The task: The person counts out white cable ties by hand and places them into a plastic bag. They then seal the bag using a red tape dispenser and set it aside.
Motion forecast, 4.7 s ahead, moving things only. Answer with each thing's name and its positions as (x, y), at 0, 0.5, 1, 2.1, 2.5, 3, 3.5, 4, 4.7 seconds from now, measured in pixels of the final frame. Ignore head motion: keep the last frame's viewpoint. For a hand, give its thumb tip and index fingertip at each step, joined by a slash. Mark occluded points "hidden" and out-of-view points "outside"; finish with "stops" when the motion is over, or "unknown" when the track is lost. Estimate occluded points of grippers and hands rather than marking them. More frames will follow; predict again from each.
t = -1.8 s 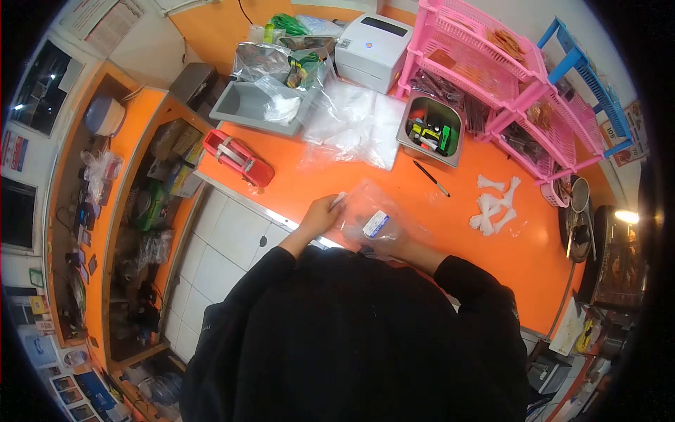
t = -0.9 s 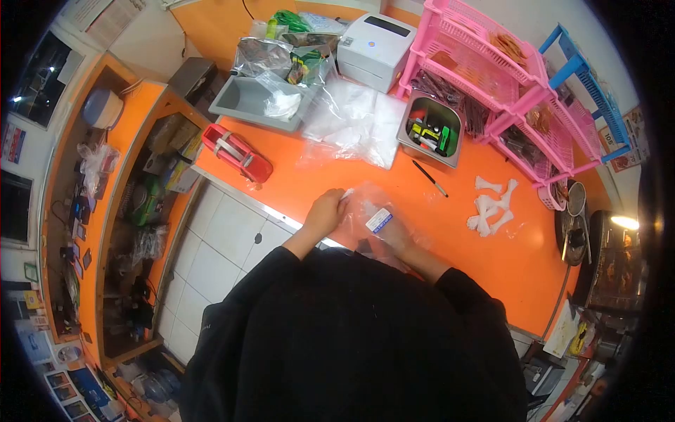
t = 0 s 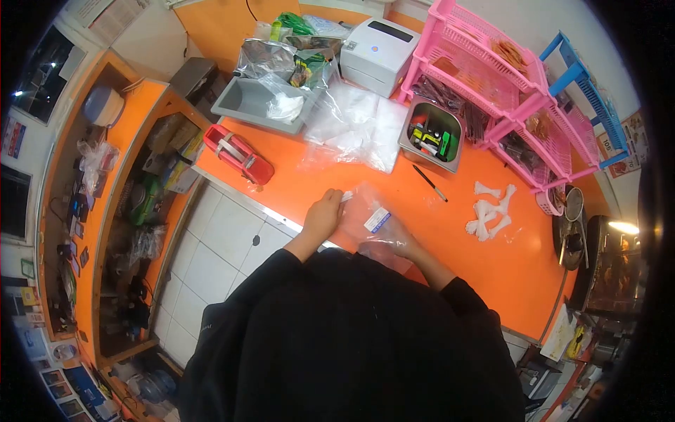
clear plastic bag with blue and white label: (377, 223) (363, 219) (385, 204) stops
large bundle of white cable ties: hidden (393, 244) (439, 207) (357, 254) (356, 238) (365, 241) (354, 251) (351, 261) (342, 223)
left hand: (343, 205)/(340, 197) (326, 200)/(324, 194) (338, 188)/(331, 174) (341, 211)/(378, 232) (348, 212)/(373, 218) (377, 225)/(382, 231) (369, 254)/(374, 253) (369, 261)/(374, 256) (354, 225)/(355, 222)
right hand: (375, 229)/(375, 217) (396, 251)/(390, 243) (441, 215)/(438, 203) (369, 275)/(357, 264) (367, 261)/(351, 250) (401, 170)/(385, 150) (348, 224)/(334, 226) (340, 247)/(329, 239) (424, 199)/(428, 200)

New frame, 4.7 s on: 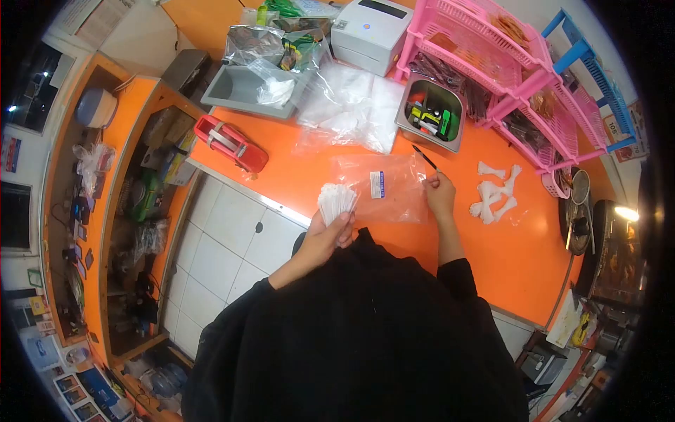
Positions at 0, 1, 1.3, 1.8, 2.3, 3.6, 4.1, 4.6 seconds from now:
large bundle of white cable ties: (335, 210) (313, 213) stops
left hand: (348, 212)/(350, 209) (330, 212)/(331, 208) (330, 211)/(328, 207) (323, 208)/(326, 205) (327, 210)/(325, 202) stops
right hand: (425, 181)/(430, 182) (342, 201)/(340, 198) (343, 199)/(344, 195) (343, 196)/(344, 191) (333, 201)/(330, 194) (341, 194)/(343, 188) (335, 203)/(335, 199) (336, 201)/(337, 200)

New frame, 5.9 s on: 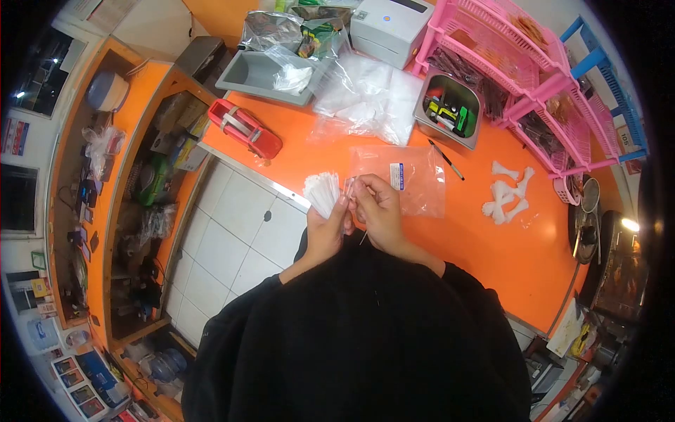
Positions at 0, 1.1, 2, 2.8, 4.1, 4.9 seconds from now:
large bundle of white cable ties: (325, 199) (326, 201) (309, 184) (269, 128) (274, 127) (279, 134)
small bunch of white cable ties: (370, 214) (367, 215) (360, 201) (319, 119) (310, 122) (331, 124)
left hand: (344, 197)/(342, 192) (346, 198)/(345, 199) (323, 184)/(326, 186) (288, 131)/(289, 126) (285, 123)/(294, 124) (297, 132)/(301, 133)
right hand: (359, 183)/(351, 188) (353, 187)/(352, 195) (363, 183)/(351, 173) (289, 119)/(295, 120) (290, 123)/(293, 127) (311, 120)/(314, 122)

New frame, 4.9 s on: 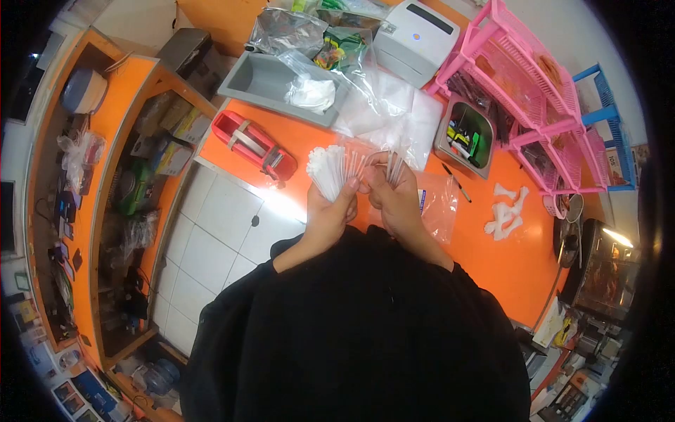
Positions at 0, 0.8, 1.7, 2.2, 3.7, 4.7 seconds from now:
small bunch of white cable ties: (392, 174) (388, 168) (371, 175) (390, 163) (381, 167) (382, 169)
left hand: (354, 179)/(355, 178) (358, 174)/(352, 169) (345, 165)/(351, 163) (343, 176)/(348, 162) stops
right hand: (371, 167)/(371, 167) (363, 161)/(364, 157) (377, 152)/(367, 166) (377, 155)/(369, 156) (350, 165)/(359, 163) (352, 162)/(357, 162)

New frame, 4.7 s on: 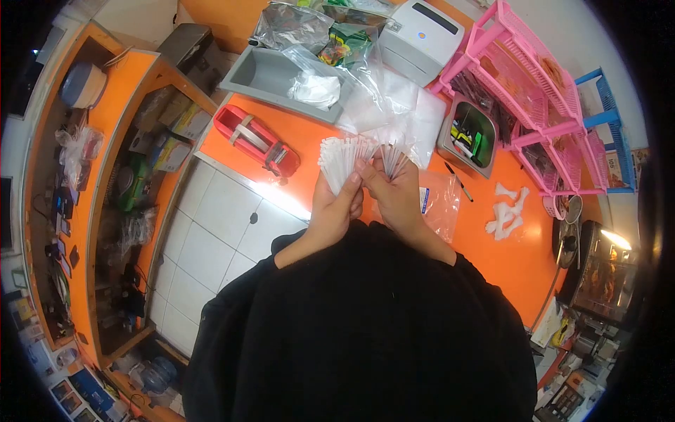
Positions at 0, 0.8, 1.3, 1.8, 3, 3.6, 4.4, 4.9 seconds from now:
small bunch of white cable ties: (391, 166) (407, 162) (398, 162) (401, 165) (394, 166) (392, 167) (414, 165) (400, 162)
right hand: (362, 158)/(366, 158) (408, 136)/(396, 144) (368, 163)/(370, 162) (374, 164)/(376, 166) (366, 164)/(370, 162) (367, 165)/(371, 163) (419, 141)/(405, 158) (368, 164)/(369, 158)

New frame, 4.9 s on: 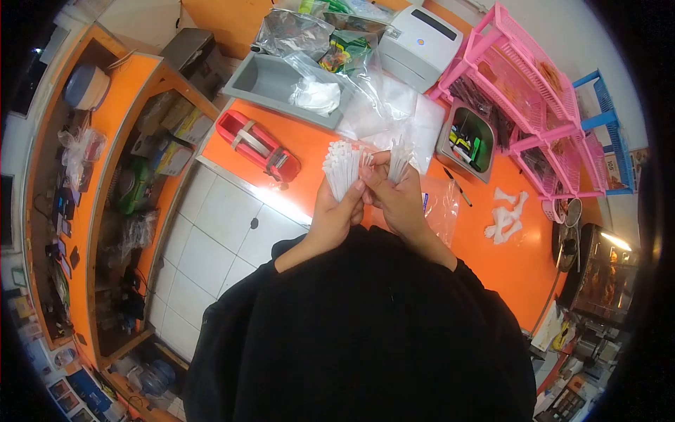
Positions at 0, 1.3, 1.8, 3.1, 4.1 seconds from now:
left hand: (360, 181)/(360, 172) (359, 181)/(363, 173) (357, 179)/(359, 172) (359, 180)/(361, 170) (349, 173)/(355, 167)
right hand: (367, 169)/(368, 163) (367, 166)/(367, 167) (364, 175)/(370, 170) (364, 171)/(365, 167) (405, 146)/(390, 158)

